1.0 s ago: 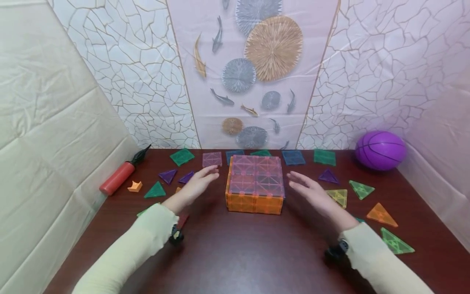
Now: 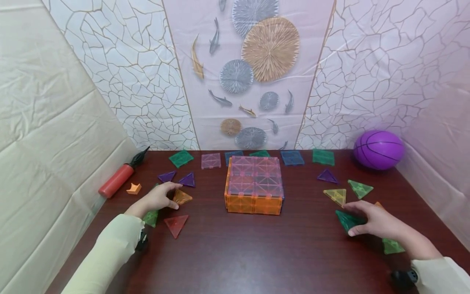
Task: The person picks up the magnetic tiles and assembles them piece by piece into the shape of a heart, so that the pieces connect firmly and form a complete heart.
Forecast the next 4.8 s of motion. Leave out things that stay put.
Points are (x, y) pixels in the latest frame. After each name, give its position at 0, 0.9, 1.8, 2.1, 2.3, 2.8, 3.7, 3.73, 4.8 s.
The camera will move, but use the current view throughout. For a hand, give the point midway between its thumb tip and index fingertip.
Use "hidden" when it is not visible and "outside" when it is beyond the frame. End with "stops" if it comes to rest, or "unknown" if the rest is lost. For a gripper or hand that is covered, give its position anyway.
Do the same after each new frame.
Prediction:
orange triangle tile: (181, 197) (182, 199) (189, 187) (205, 188) (217, 195) (246, 213) (255, 236) (255, 236) (238, 226)
dark green triangle tile: (348, 220) (345, 218) (328, 216) (313, 213) (302, 214) (278, 220) (272, 229) (272, 229) (252, 217)
left hand: (187, 194) (189, 194) (195, 184) (211, 185) (227, 189) (253, 209) (268, 225) (268, 225) (249, 216)
right hand: (346, 219) (341, 219) (328, 207) (314, 203) (303, 205) (279, 210) (270, 221) (271, 221) (380, 224)

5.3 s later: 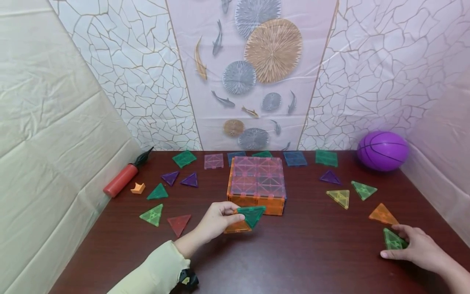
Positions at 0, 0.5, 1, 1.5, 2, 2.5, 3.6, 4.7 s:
orange triangle tile: (237, 225) (238, 224) (249, 227) (254, 229) (255, 229) (248, 225) (241, 225) (236, 224)
dark green triangle tile: (252, 215) (253, 214) (263, 216) (269, 216) (271, 217) (261, 220) (253, 220) (253, 221)
light green triangle tile: (393, 240) (387, 238) (328, 224) (294, 225) (286, 223) (274, 225) (265, 223) (267, 225)
left hand: (249, 215) (249, 214) (258, 216) (264, 217) (266, 218) (257, 219) (250, 219) (195, 214)
right hand: (389, 236) (381, 234) (322, 222) (291, 225) (283, 221) (274, 223) (266, 222) (350, 207)

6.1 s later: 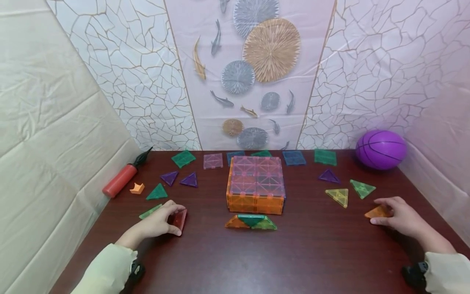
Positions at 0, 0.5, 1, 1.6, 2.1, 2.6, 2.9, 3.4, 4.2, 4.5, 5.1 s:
red triangle tile: (179, 220) (179, 217) (194, 212) (225, 207) (248, 213) (256, 216) (257, 217) (257, 224) (260, 221) (267, 222) (270, 219)
orange triangle tile: (377, 213) (378, 218) (359, 207) (316, 206) (291, 213) (276, 217) (275, 218) (275, 231) (277, 232) (283, 233) (285, 230)
left hand: (190, 218) (191, 214) (201, 205) (233, 200) (255, 206) (263, 210) (264, 211) (266, 218) (236, 211) (197, 206) (167, 215)
right hand: (375, 210) (376, 212) (356, 201) (316, 197) (288, 205) (275, 209) (274, 211) (271, 219) (276, 219) (283, 218) (285, 216)

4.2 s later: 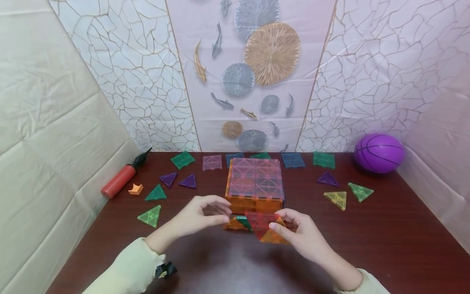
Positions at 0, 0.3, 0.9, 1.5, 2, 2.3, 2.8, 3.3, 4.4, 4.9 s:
red triangle tile: (259, 223) (266, 224) (269, 221) (270, 220) (271, 218) (270, 217) (264, 213) (259, 211) (253, 240) (251, 246)
orange triangle tile: (275, 234) (282, 235) (284, 232) (285, 231) (286, 229) (285, 228) (279, 223) (274, 223) (268, 246) (264, 250)
light green triangle tile: (151, 216) (151, 216) (153, 214) (154, 214) (160, 214) (168, 207) (208, 205) (238, 219) (243, 249) (240, 249)
left hand: (234, 212) (196, 207) (166, 216) (166, 215) (171, 213) (179, 205) (216, 202) (242, 216) (247, 244) (243, 248)
right hand: (275, 221) (281, 221) (283, 218) (284, 217) (284, 216) (285, 214) (279, 209) (275, 210) (267, 241) (264, 247)

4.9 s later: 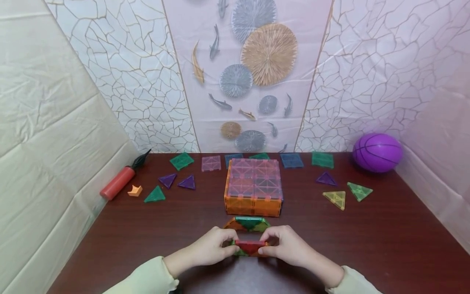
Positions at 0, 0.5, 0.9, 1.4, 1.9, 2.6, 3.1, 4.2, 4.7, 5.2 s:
blue square tile: (292, 160) (292, 160) (292, 160) (292, 160) (290, 160) (288, 166) (294, 187) (294, 190) (301, 193) (296, 211)
left hand: (242, 248) (247, 249) (246, 250) (246, 250) (247, 250) (246, 250) (246, 250) (250, 250) (251, 250) (253, 250)
right hand: (263, 247) (271, 239) (295, 200) (302, 166) (293, 165) (293, 171) (299, 196) (299, 185) (306, 187) (299, 205)

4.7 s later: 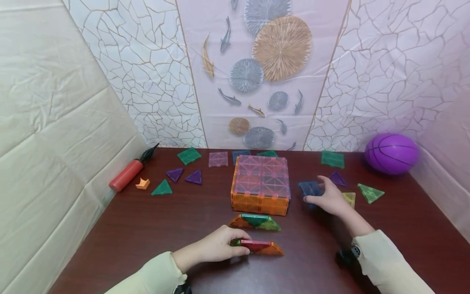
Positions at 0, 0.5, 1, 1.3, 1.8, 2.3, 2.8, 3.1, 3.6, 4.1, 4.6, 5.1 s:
light green triangle tile: (239, 243) (239, 243) (240, 243) (239, 244) (240, 248) (240, 248) (240, 248) (240, 248) (240, 248) (240, 248) (239, 249) (239, 253)
blue square tile: (311, 193) (306, 211) (287, 235) (284, 237) stops
left hand: (256, 248) (259, 248) (259, 248) (259, 249) (258, 238) (253, 212) (258, 221) (261, 220) (262, 219) (247, 212) (252, 248) (246, 221)
right hand: (315, 186) (307, 205) (287, 232) (284, 234) stops

